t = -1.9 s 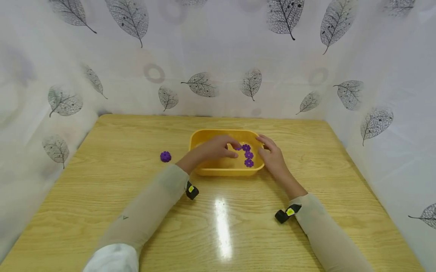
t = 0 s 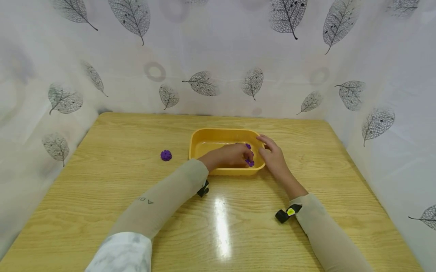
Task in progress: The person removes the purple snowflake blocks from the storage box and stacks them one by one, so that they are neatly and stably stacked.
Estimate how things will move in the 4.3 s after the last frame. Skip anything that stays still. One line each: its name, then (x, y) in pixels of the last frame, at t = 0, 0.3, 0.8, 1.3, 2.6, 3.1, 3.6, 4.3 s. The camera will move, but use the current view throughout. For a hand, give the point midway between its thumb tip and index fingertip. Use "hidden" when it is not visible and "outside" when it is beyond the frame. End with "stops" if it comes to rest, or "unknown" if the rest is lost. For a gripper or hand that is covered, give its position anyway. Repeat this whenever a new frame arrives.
purple snowflake block: (250, 162) (250, 162) (250, 163) (249, 161) (240, 149) (223, 145) (204, 144) (172, 145)
left hand: (250, 165) (250, 164) (250, 164) (251, 163) (242, 151) (224, 147) (204, 146) (172, 145)

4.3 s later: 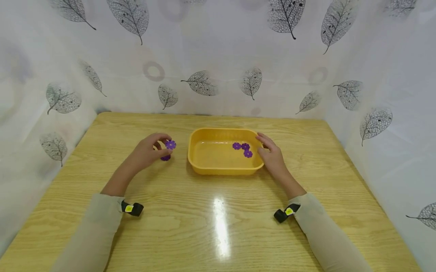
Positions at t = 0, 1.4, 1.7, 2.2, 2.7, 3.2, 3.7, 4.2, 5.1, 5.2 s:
purple snowflake block: (170, 144) (164, 152) stops
left hand: (171, 145) (164, 153) (164, 153) (163, 152) (163, 153) (164, 154) (164, 152) (182, 139) (233, 139) (235, 140)

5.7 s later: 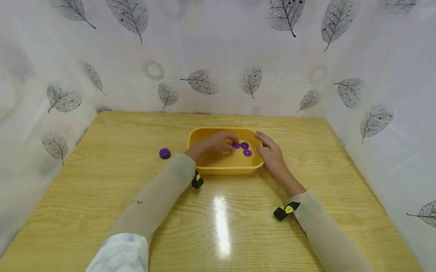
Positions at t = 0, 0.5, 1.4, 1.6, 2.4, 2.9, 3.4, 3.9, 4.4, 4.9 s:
purple snowflake block: (236, 145) (234, 150) (234, 151) (234, 152) (236, 150) (235, 141) (217, 129) (183, 130) (165, 140) (162, 148)
left hand: (237, 148) (235, 151) (236, 152) (236, 153) (237, 152) (236, 143) (218, 132) (183, 131) (166, 140) (163, 148)

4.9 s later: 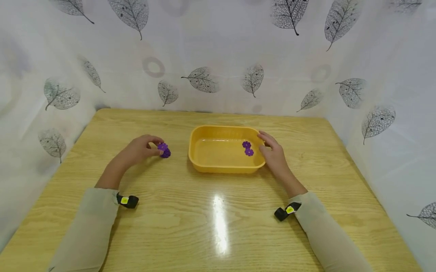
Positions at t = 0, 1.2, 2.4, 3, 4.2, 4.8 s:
left hand: (163, 147) (164, 151) (206, 139) (242, 145) (250, 157) (249, 155)

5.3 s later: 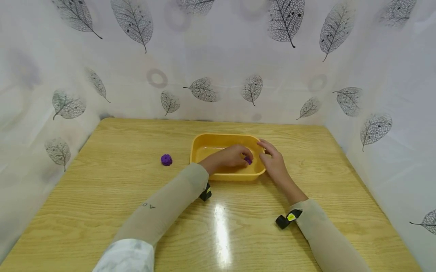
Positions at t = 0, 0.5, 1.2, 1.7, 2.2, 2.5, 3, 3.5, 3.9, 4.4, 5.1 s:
purple snowflake block: (248, 160) (248, 162) (249, 163) (249, 163) (248, 163) (248, 163) (250, 159) (246, 156) (238, 154) (218, 152) (178, 148)
left hand: (250, 163) (250, 163) (249, 164) (249, 164) (250, 165) (249, 166) (252, 162) (248, 159) (240, 156) (219, 154) (179, 149)

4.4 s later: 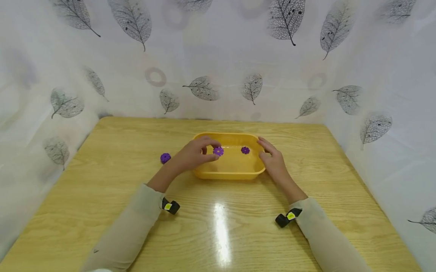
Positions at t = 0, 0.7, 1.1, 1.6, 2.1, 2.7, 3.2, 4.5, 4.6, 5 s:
purple snowflake block: (218, 151) (177, 147) (166, 151) (165, 154) (165, 157) stops
left hand: (219, 153) (179, 148) (167, 151) (165, 155) (165, 156) (165, 155) (165, 155) (184, 142) (193, 141) (218, 140)

